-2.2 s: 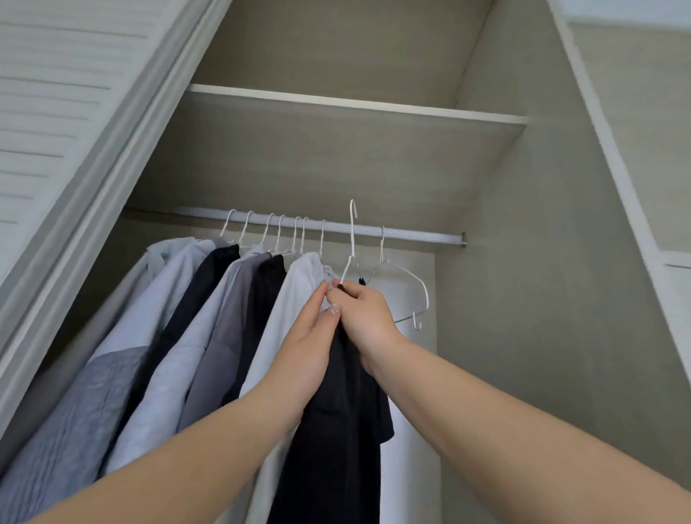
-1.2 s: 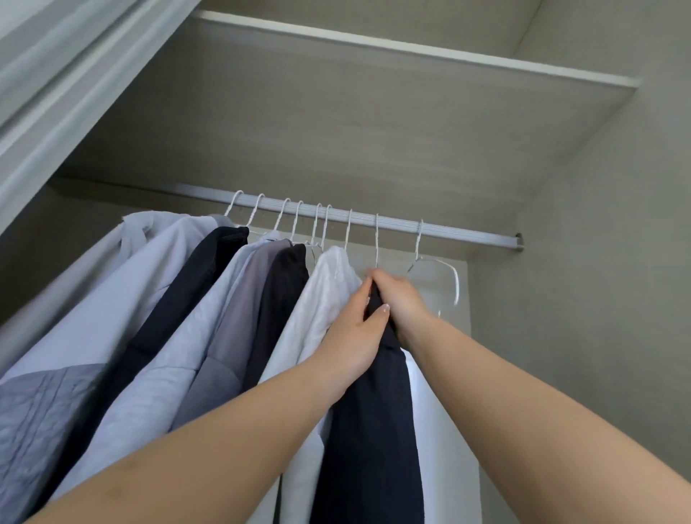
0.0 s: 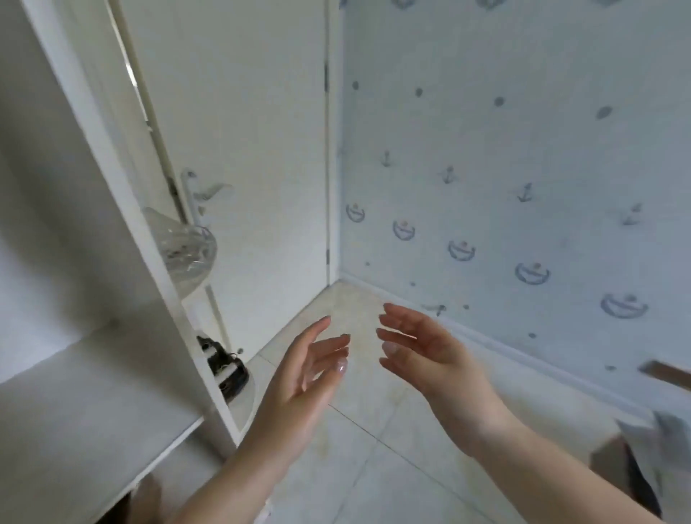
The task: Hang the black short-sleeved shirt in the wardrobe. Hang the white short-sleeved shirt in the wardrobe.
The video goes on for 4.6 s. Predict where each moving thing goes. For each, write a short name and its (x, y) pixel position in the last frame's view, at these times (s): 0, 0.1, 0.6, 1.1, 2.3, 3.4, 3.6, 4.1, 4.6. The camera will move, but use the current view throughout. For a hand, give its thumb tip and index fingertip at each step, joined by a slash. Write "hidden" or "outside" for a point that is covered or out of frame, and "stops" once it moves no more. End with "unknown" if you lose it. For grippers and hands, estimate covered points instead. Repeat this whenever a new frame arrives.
left hand: (349, 360)/(337, 320) (406, 395)/(397, 356) (560, 510)/(576, 486) outside unknown
right hand: (379, 347)/(382, 310) (450, 399)/(456, 361) outside outside unknown

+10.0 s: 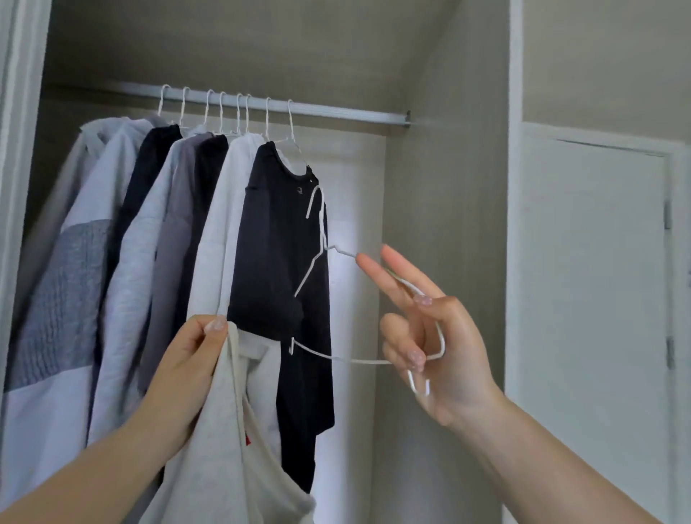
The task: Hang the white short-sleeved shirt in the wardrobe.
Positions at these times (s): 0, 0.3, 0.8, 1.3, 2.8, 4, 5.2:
white shirt with black lettering: (227, 459) (231, 512) outside outside outside outside hidden
white wire hanger: (325, 254) (338, 277) (412, 319) (456, 375) outside outside outside
left hand: (223, 317)/(234, 338) (226, 366)/(235, 389) (240, 392)/(236, 409) (290, 428)/(311, 426) outside outside outside
right hand: (408, 312)/(374, 257) (535, 351)/(450, 273) (661, 379)/(557, 317) outside outside outside outside

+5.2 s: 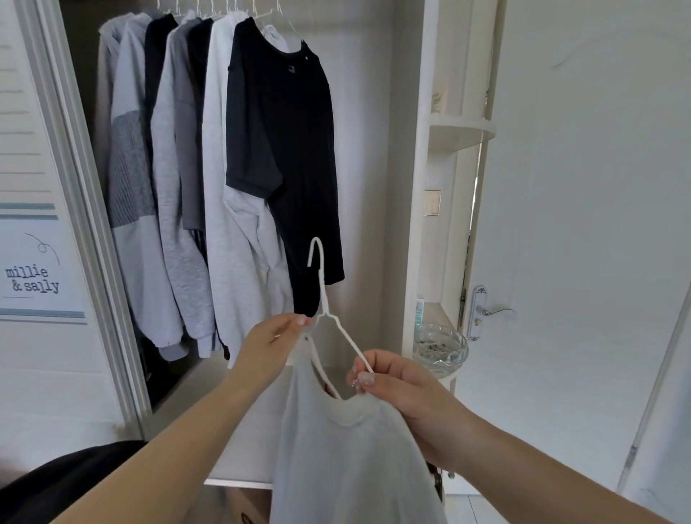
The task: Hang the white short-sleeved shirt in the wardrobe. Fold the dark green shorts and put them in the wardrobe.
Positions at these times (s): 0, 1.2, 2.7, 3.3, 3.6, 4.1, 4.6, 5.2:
white shirt with black lettering: (351, 465) (320, 179) (296, 150) (282, 185) (306, 211) (306, 211) hidden hidden
white wire hanger: (325, 316) (306, 27) (291, 33) hidden hidden hidden hidden hidden
left hand: (301, 315)/(315, 319) (316, 112)/(300, 62) (275, 140)/(249, 103) (252, 225)/(241, 200) (231, 338)/(220, 312) outside unknown
right hand: (358, 386)/(357, 387) (300, 35)/(309, 50) (261, 89)/(275, 65) (255, 209)/(269, 186) (257, 319)/(261, 295) outside unknown

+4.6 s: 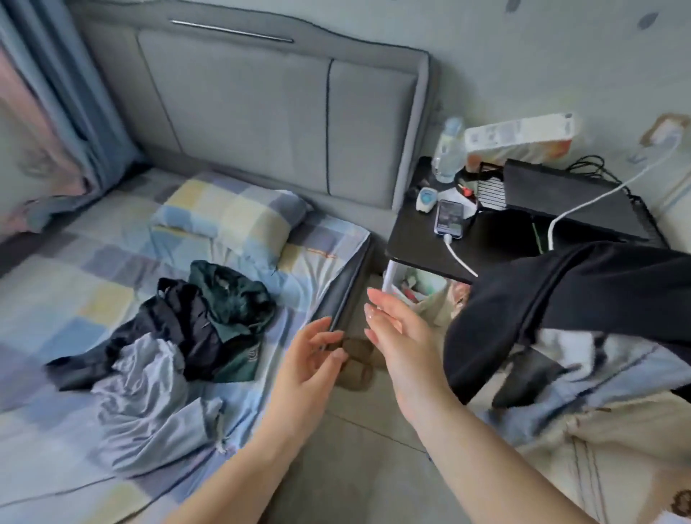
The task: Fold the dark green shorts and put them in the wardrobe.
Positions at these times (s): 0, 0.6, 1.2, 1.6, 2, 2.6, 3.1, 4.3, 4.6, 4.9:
dark green shorts: (235, 308) (235, 308) (235, 308) (235, 308) (232, 310) (200, 297) (88, 313) outside outside outside
left hand: (339, 352)/(335, 321) (143, 355)/(134, 336) (193, 303)/(191, 298) (202, 292)/(195, 288) (202, 300)/(201, 302) (113, 309)/(115, 312) outside outside unknown
right hand: (365, 310)/(364, 292) (183, 318)/(174, 307) (221, 281)/(219, 278) (232, 296)/(214, 296) (240, 289)/(240, 292) (216, 257)/(222, 247) (113, 193)/(110, 207) outside outside outside

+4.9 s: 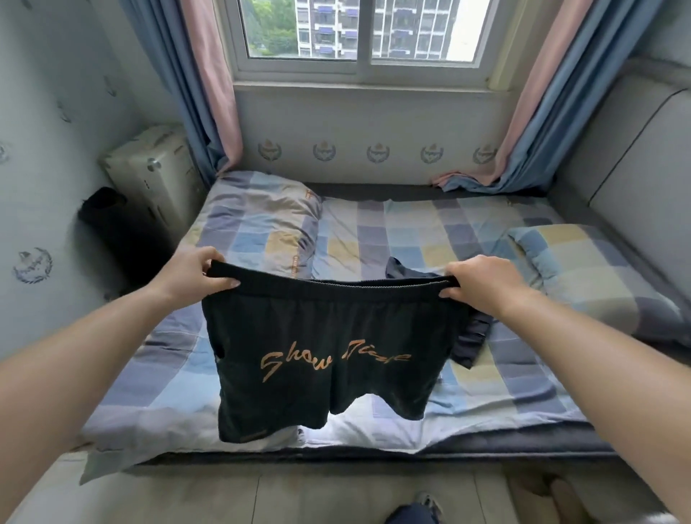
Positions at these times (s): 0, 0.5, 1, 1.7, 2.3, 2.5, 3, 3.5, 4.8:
dark green shorts: (329, 354) (334, 364) (346, 343) (344, 338) (343, 362) (343, 362) (343, 362) (344, 369) (358, 365)
left hand: (240, 284)/(228, 273) (259, 275)/(252, 267) (300, 272)/(297, 268) (303, 286)/(300, 283) (328, 350)/(322, 331) (316, 351)/(311, 333) (273, 380)/(267, 362) (247, 390)/(249, 388) (313, 314)/(315, 308)
right hand: (438, 286)/(450, 276) (424, 278)/(436, 273) (407, 276)/(414, 276) (381, 287)/(385, 286) (348, 352)/(353, 338) (349, 352)/(355, 338) (302, 413)/(307, 397) (320, 438)/(319, 434) (339, 390)/(317, 379)

